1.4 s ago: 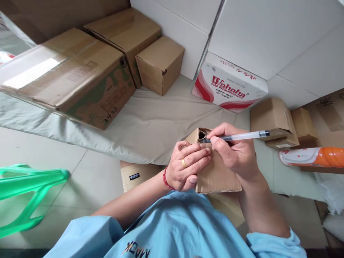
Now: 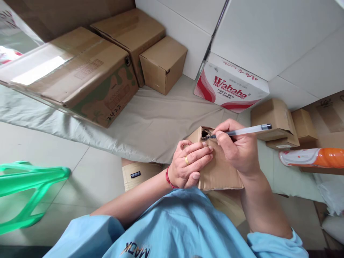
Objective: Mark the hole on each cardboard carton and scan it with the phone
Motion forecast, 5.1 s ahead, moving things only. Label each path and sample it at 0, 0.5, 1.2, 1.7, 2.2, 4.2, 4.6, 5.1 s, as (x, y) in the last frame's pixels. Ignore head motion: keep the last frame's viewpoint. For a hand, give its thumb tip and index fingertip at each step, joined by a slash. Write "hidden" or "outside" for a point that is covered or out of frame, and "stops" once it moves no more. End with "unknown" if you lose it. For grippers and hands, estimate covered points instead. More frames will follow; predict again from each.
small brown carton with a large corner hole: (216, 162) (216, 162) (215, 161) (216, 162) (215, 161) (217, 155) stops
black smartphone: (260, 174) (260, 174) (260, 174) (260, 174) (260, 174) (260, 174) (252, 164) (251, 169)
left hand: (199, 177)/(217, 156) (199, 178)/(216, 156) (199, 177)/(217, 155) (199, 178)/(217, 156) (199, 179)/(216, 157) (211, 188)/(223, 182) (209, 183)/(220, 180) (211, 184)/(221, 180)
right hand: (218, 132)/(216, 140) (220, 128)/(218, 137) (219, 128)/(217, 137) (220, 128)/(218, 136) (219, 128)/(217, 137) (236, 157)/(238, 147) (242, 168)/(260, 170) (243, 169)/(254, 171)

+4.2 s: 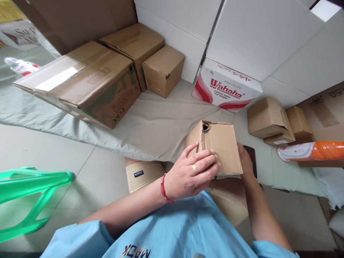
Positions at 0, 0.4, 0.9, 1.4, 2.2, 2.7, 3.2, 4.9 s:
small brown carton with a large corner hole: (215, 148) (215, 147) (214, 148) (205, 146) (214, 145) (214, 145) (178, 135) hidden
black smartphone: (251, 159) (249, 159) (249, 163) (233, 161) (245, 159) stops
left hand: (211, 176)/(221, 170) (209, 173)/(219, 169) (210, 175)/(219, 169) (212, 180)/(213, 169) (196, 176)/(187, 156) (188, 174)/(181, 151) (168, 156)/(178, 144) (183, 148)/(185, 149)
right hand: (235, 154)/(236, 145) (242, 165)/(260, 167) (242, 165)/(254, 168) (218, 172)/(241, 154) unknown

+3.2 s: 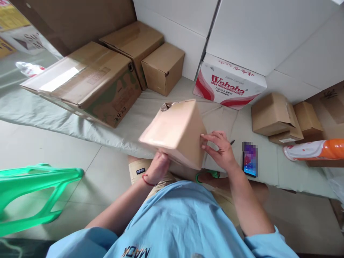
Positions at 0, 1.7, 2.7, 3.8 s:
small brown carton with a large corner hole: (176, 133) hidden (258, 114) (258, 114)
plain brown carton with a small corner hole: (163, 68) (163, 68) (163, 68) (183, 126)
left hand: (167, 154)/(177, 142) (184, 147)/(186, 147) (165, 89)/(147, 72) (161, 122)/(156, 117)

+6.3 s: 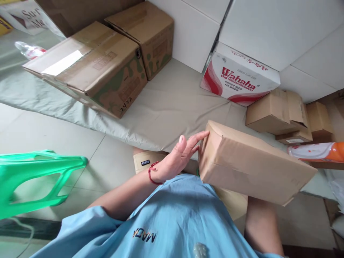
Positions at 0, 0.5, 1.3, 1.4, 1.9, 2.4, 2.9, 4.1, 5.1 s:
plain brown carton with a small corner hole: (250, 165) (222, 165) (230, 149) (234, 152) (227, 157) (209, 147) (210, 145) (204, 142) (205, 144)
clear pen with black ends: hidden hidden hidden hidden hidden hidden hidden (212, 115) (206, 117)
left hand: (181, 133)/(213, 136) (195, 140)/(196, 138) (195, 156)/(189, 136) (196, 162)/(195, 142) (186, 166)/(205, 147) (181, 160)/(181, 153) (206, 166)/(208, 161) (209, 150)/(205, 147) (206, 149)/(205, 147)

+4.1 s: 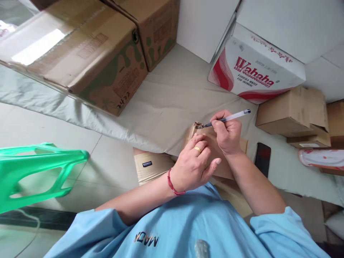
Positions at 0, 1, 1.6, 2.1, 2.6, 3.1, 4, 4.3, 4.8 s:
plain brown carton with a small corner hole: (215, 152) (215, 154) (216, 154) (216, 154) (216, 154) (217, 153) (221, 152) (226, 154) (224, 153)
clear pen with black ends: (226, 119) (218, 121) (218, 121) (222, 119) (224, 118) (261, 117) (253, 144) stops
left hand: (219, 161)/(215, 156) (216, 158)/(214, 155) (215, 158)/(214, 156) (215, 157)/(212, 156) (215, 157)/(213, 158) (215, 157)/(211, 158) (214, 172)/(225, 158) (224, 177)/(230, 165) (200, 181)/(207, 166)
right hand: (212, 120)/(210, 125) (206, 123)/(204, 128) (207, 123)/(206, 127) (211, 121)/(209, 126) (213, 120)/(210, 124) (246, 108)/(241, 104) (251, 162)/(269, 162) (250, 161)/(266, 165) (252, 166)/(267, 169)

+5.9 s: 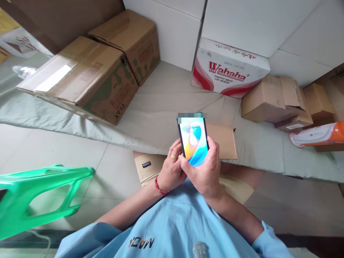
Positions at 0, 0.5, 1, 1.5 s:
black smartphone: (193, 141) (212, 145) (261, 150) (252, 143)
left hand: (191, 163)/(194, 154) (190, 162)/(195, 152) (183, 154)/(178, 140) (184, 147)/(182, 137)
right hand: (183, 154)/(205, 136) (198, 159)/(225, 141) (249, 152)/(263, 154) (243, 143)/(255, 141)

